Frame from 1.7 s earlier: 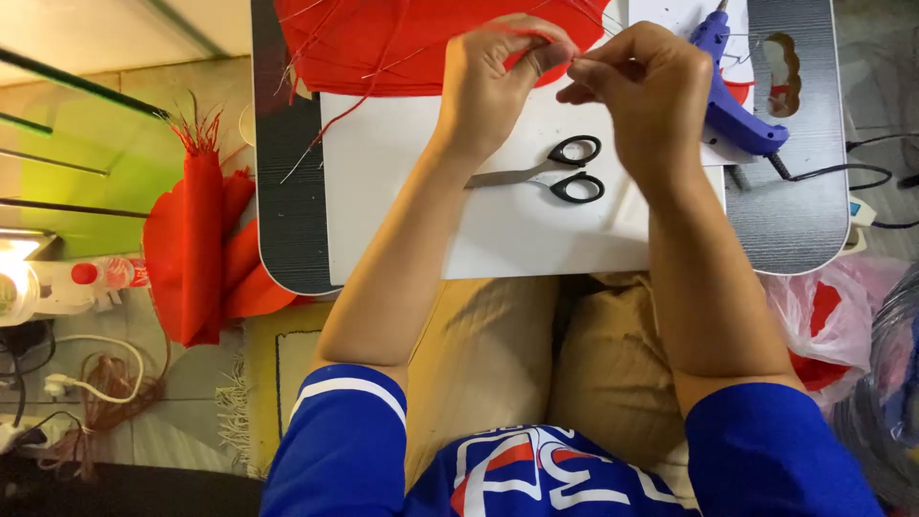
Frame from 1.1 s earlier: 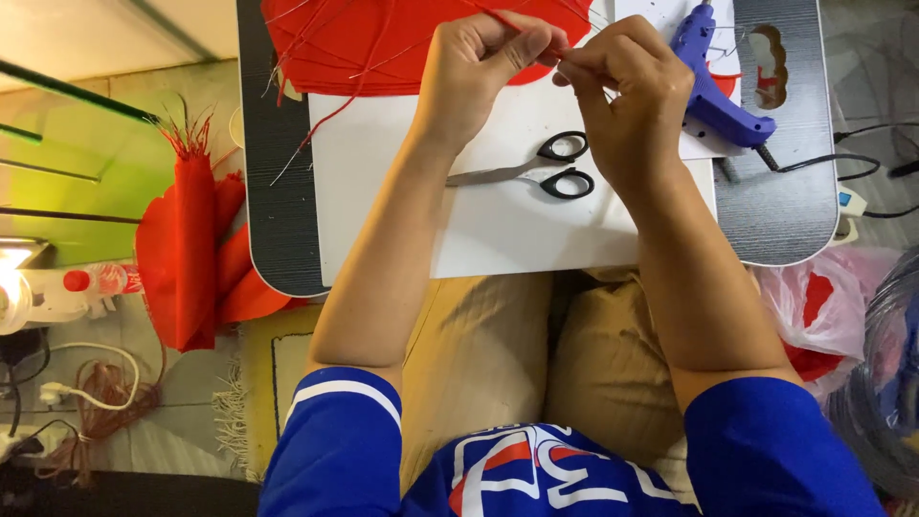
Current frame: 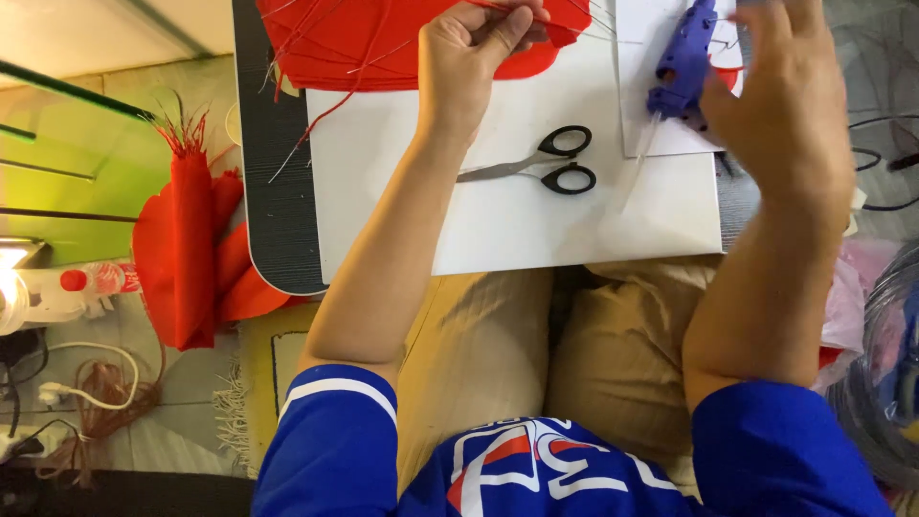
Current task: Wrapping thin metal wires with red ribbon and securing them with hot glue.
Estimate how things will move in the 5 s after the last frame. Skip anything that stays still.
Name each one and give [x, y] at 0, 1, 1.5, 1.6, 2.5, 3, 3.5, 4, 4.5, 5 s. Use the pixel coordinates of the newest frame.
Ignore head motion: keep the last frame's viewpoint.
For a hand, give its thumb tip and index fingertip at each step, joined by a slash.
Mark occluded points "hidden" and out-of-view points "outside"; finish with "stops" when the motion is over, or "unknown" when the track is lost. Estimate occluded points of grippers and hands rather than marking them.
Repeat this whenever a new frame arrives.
blue hot glue gun: [686, 69] [799, 36] [625, 91] [620, 89] [620, 89] [622, 85] [621, 86] [616, 90] [594, 104] [678, 72]
wire wrapped in red ribbon: [495, 6] outside outside [475, 1] [474, 2] outside outside outside outside outside
left hand: [527, 12]/[539, 11] outside outside outside/[522, 1] outside/[522, 2] outside outside outside outside outside
right hand: [722, 72]/[738, 21] [777, 32]/outside [584, 110]/[646, 108] [581, 106]/[643, 109] [585, 100]/[648, 108] [591, 98]/[654, 109] [593, 97]/[657, 107] [631, 92]/[655, 99] [594, 118]/[637, 97] [692, 101]/[722, 66]

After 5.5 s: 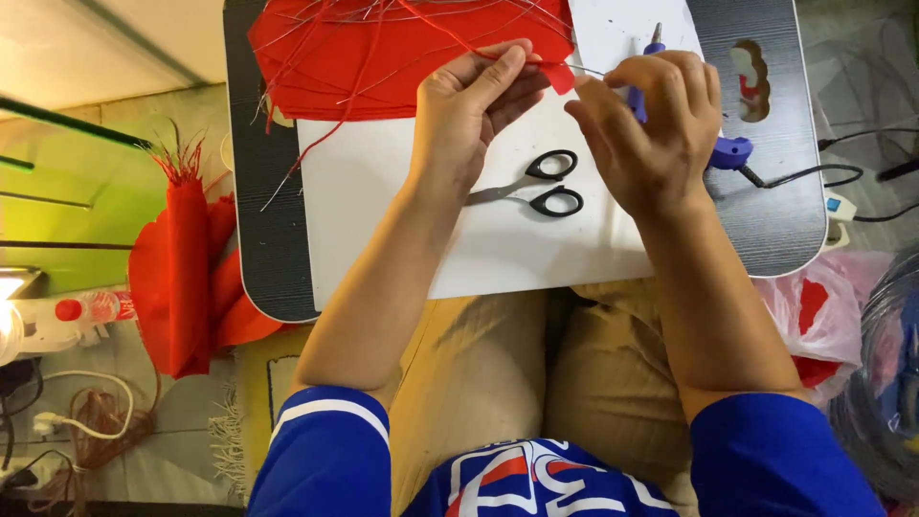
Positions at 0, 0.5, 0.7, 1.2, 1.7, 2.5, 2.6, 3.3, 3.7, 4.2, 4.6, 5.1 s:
wire wrapped in red ribbon: [459, 40] [492, 55] [491, 53] [516, 57] [503, 54] [478, 53] [473, 55] [472, 41] [503, 58] [474, 58] [456, 90] [479, 65]
left hand: [517, 53]/[529, 48] [553, 71]/[557, 63] [558, 83]/[566, 79] [564, 99]/[590, 66] [553, 71]/[563, 60] [546, 65]/[549, 74] [555, 73]/[561, 76] [468, 35]/[475, 69] [521, 63]/[553, 47] [557, 98]/[562, 58] [563, 108]/[557, 99] [565, 102]/[565, 94]
right hand: [565, 101]/[586, 85] [606, 73]/[604, 92] [596, 86]/[606, 95] [572, 128]/[587, 134] [581, 102]/[600, 115] [578, 111]/[589, 126] [579, 110]/[600, 121] [560, 136]/[588, 141] [590, 111]/[605, 131] [573, 137]/[601, 135] [572, 125]/[600, 126] [564, 108]/[584, 124]

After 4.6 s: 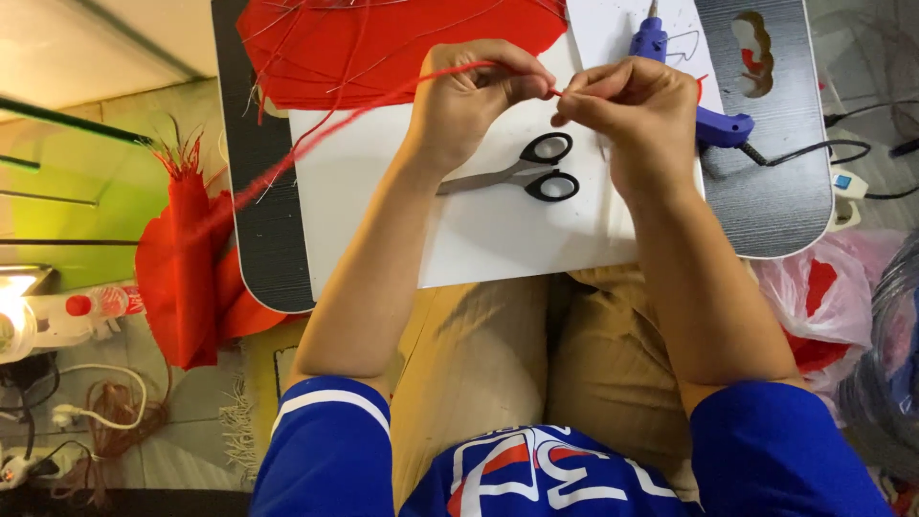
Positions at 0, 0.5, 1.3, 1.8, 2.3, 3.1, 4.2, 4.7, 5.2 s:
blue hot glue gun: [658, 65] [658, 65] [658, 65] [658, 65] [658, 65] [654, 89] [701, 71] [640, 91] [639, 91]
wire wrapped in red ribbon: [438, 73] [461, 47] [452, 40] [450, 47] [519, 46] [457, 40] [407, 46] stops
left hand: [548, 88]/[542, 79] [551, 82]/[551, 74] [549, 60]/[549, 55] [549, 59]/[548, 57] [565, 73]/[561, 75] [527, 44]/[526, 41] [501, 26]/[496, 16] [507, 29]/[499, 27] [509, 31]/[501, 27]
right hand: [559, 106]/[588, 106] [551, 89]/[570, 104] [649, 34]/[608, 51] [556, 76]/[565, 68] [563, 89]/[569, 102] [695, 98]/[688, 30] [660, 98]/[679, 91] [614, 123]/[634, 127] [611, 119]/[633, 131]

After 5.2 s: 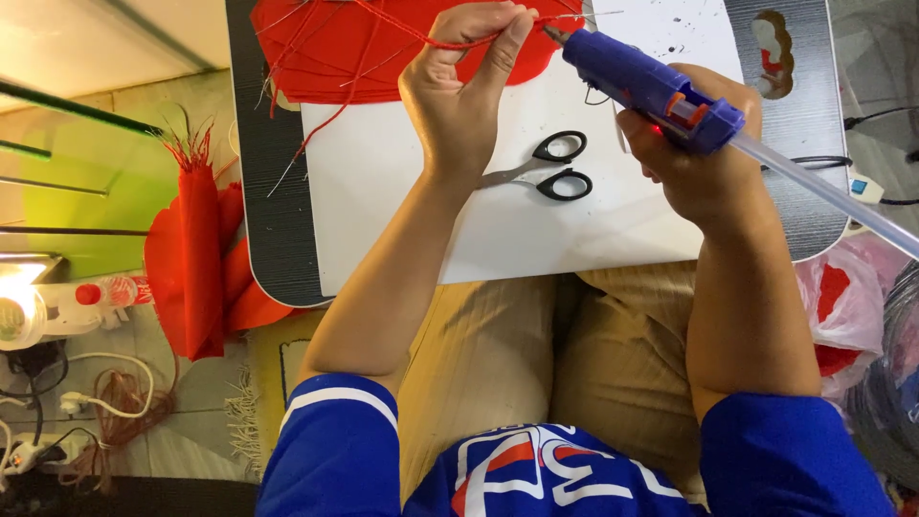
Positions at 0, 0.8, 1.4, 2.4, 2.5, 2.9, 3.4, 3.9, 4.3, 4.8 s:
blue hot glue gun: [656, 89] [652, 91] [657, 92] [660, 73] [654, 77] [657, 69] stops
wire wrapped in red ribbon: [428, 42] [427, 43] [430, 41] [424, 37] [426, 38] [432, 35] [477, 56] [481, 65] [484, 71] [474, 66]
left hand: [525, 26]/[517, 21] [525, 27]/[517, 22] [523, 26]/[518, 22] [515, 21]/[510, 19] [519, 23]/[513, 17] [526, 28]/[524, 30] [576, 67]/[569, 63] [583, 76]/[579, 71] [595, 76]/[593, 76] [576, 71]/[570, 64]
right hand: [625, 117]/[647, 130] [627, 115]/[644, 134] [633, 120]/[670, 132] [691, 110]/[703, 66] [678, 121]/[693, 51] [632, 108]/[645, 105] [598, 85]/[642, 81] [605, 76]/[649, 80] [612, 71]/[654, 66] [670, 57]/[680, 52]

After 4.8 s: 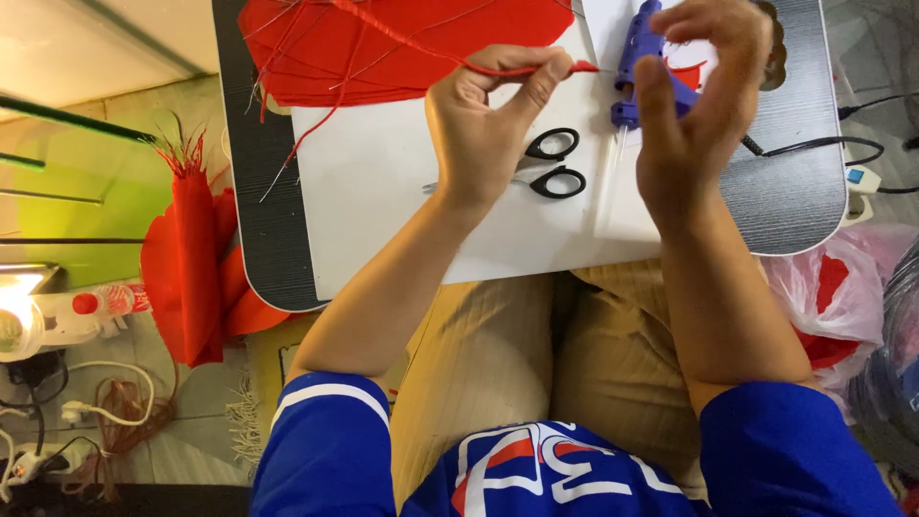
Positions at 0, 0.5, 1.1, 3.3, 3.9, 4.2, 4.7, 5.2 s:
wire wrapped in red ribbon: [462, 63] [475, 68] [502, 42] [343, 65] [411, 45] [426, 39] [435, 42] [576, 53]
left hand: [565, 66]/[560, 59] [580, 85]/[573, 73] [573, 78]/[567, 33] [467, 34]/[407, 54] [465, 25]/outside [473, 20]/outside [538, 78]/[521, 89] [565, 63]/[552, 57]
right hand: [659, 49]/[670, 44] [596, 70]/[598, 72] [586, 85]/[582, 101] [767, 25]/[775, 61] [677, 53]/[717, 29] [688, 37]/[691, 36] [669, 43]/[640, 13] [602, 89]/[600, 26]

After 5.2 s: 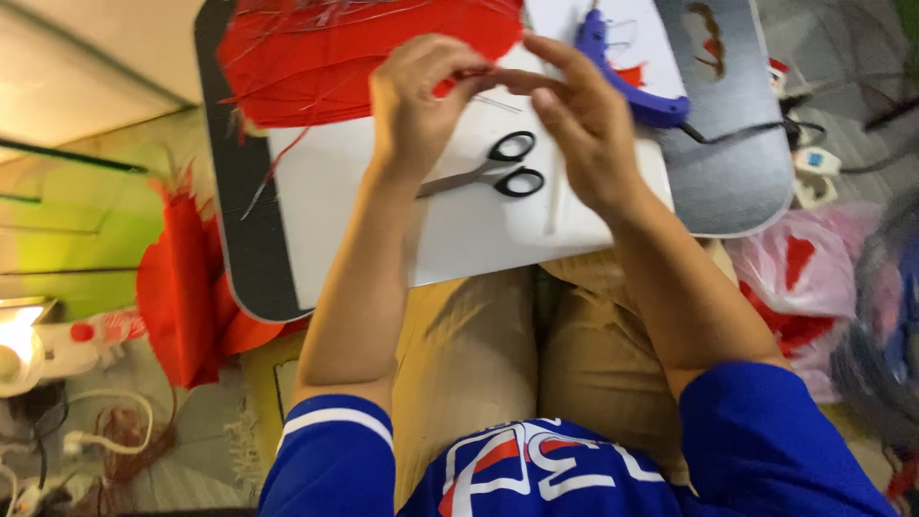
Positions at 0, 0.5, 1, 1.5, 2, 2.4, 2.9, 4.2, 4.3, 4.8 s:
flat red ribbon strip: hidden hidden hidden hidden hidden hidden hidden [880, 153] [763, 134] [489, 117]
left hand: [503, 73]/[490, 68] [494, 101]/[483, 103] [409, 11]/[409, 43] [412, 8]/outside [363, 33]/[366, 18] [348, 21]/[353, 8] [347, 19]/[351, 29] [386, 31]/[393, 37] [415, 50]/[448, 47] [426, 110]/[452, 148]
right hand: [532, 94]/[525, 38] [528, 104]/[544, 28] [720, 298]/[723, 276] [721, 455]/[723, 434] [707, 315]/[740, 283] [780, 261]/[845, 242] [842, 331]/[835, 329] [895, 184]/[904, 151] [835, 125]/[845, 79] [602, 106]/[604, 79]

